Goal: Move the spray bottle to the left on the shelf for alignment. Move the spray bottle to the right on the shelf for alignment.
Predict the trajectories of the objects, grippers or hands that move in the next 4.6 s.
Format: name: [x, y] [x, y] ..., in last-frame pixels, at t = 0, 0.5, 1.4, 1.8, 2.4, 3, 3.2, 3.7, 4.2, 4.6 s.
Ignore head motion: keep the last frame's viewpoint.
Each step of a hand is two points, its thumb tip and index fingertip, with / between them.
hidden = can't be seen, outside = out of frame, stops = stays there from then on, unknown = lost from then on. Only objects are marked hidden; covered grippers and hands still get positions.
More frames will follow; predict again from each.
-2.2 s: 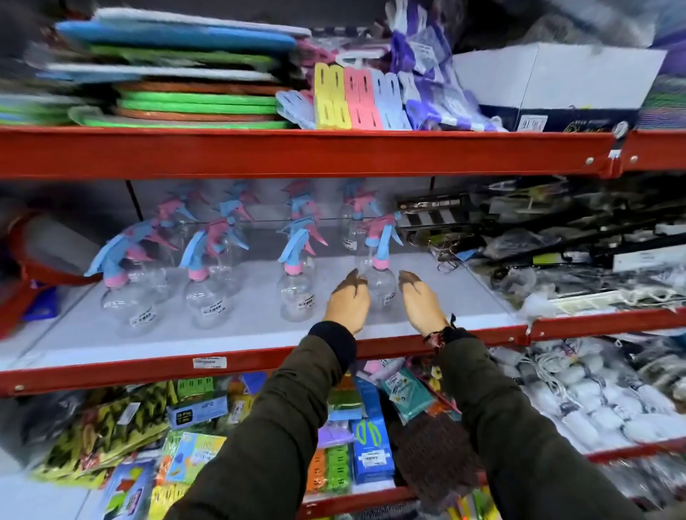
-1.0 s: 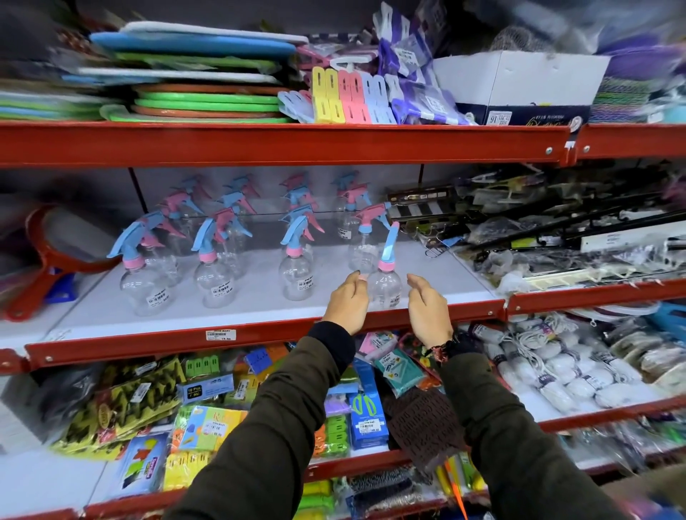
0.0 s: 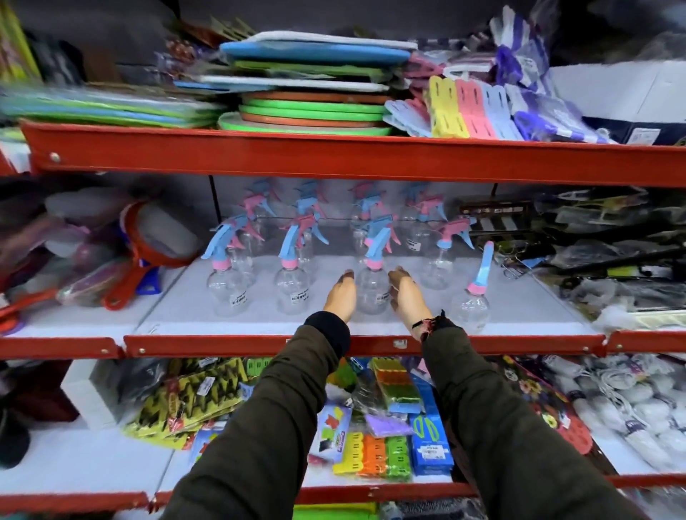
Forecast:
clear spray bottle with blue head: [373, 273] [379, 289] stops
clear spray bottle with blue head: [290, 272] [290, 272] [290, 272] [290, 272] [290, 290] [280, 293] stops
clear spray bottle with blue head: [223, 273] [223, 273] [223, 273] [223, 273] [223, 273] [223, 273] [223, 273] [223, 273] [223, 273] [211, 285]
left hand: [351, 270]/[352, 275] [355, 293]/[367, 302] [289, 300]/[301, 290] [265, 276]/[277, 278] [260, 301]/[277, 316] [209, 296]/[229, 294] [219, 297]/[237, 290] [197, 287]/[218, 283] [194, 282]/[216, 287] [178, 287]/[197, 296]
right hand: [390, 272]/[386, 269] [395, 296]/[381, 309] [351, 315]/[337, 302] [307, 277]/[294, 280] [307, 299]/[296, 305] [281, 313]/[280, 293] [287, 311]/[288, 293] [242, 304]/[244, 284] [233, 277]/[223, 277] [225, 295]/[216, 295]

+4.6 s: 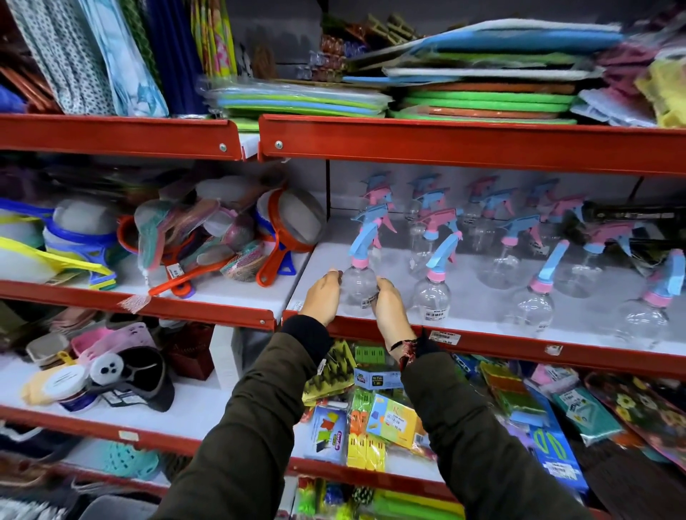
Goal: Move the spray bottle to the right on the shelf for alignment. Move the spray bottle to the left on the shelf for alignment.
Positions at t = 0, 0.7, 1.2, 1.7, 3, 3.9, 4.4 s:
clear spray bottle with blue head: [435, 285] [435, 285] [435, 285] [435, 285] [449, 286] stops
left hand: [337, 270]/[350, 280] [335, 280]/[351, 287] [338, 273]/[345, 272] [339, 275]/[345, 274] [429, 294]/[438, 304] [420, 294]/[427, 300] [424, 291]/[429, 298]
right hand: [376, 282]/[360, 280] [383, 288]/[365, 295] [384, 290]/[373, 288] [382, 290]/[364, 290] [476, 305]/[454, 311] [474, 307]/[451, 302] [474, 312]/[451, 299]

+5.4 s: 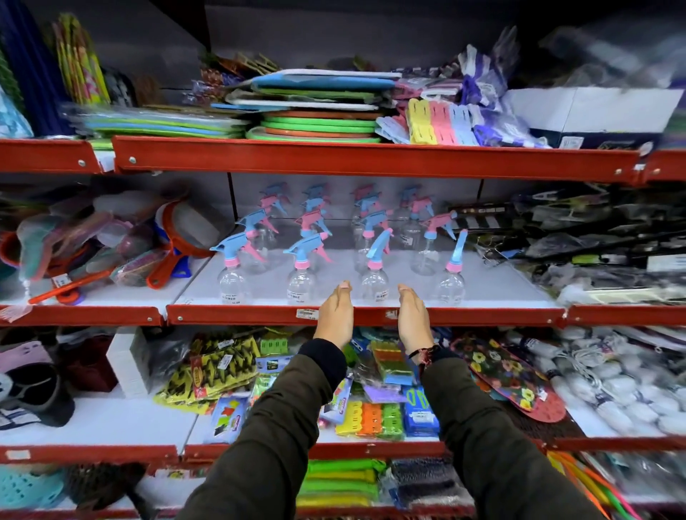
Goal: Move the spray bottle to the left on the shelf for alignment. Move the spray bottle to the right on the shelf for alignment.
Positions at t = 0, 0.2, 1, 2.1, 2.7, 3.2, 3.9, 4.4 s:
left hand: [347, 284]/[354, 283] [356, 278]/[367, 292] [356, 275]/[366, 283] [352, 276]/[359, 283] [404, 295]/[411, 295] [442, 281]/[448, 288] [439, 271]/[443, 282] [435, 274]/[442, 289]
right hand: [404, 292]/[397, 284] [404, 280]/[396, 275] [400, 282]/[387, 279] [402, 289]/[396, 279] [467, 309]/[454, 299] [483, 280]/[474, 275] [481, 287]/[463, 281] [479, 289]/[465, 281]

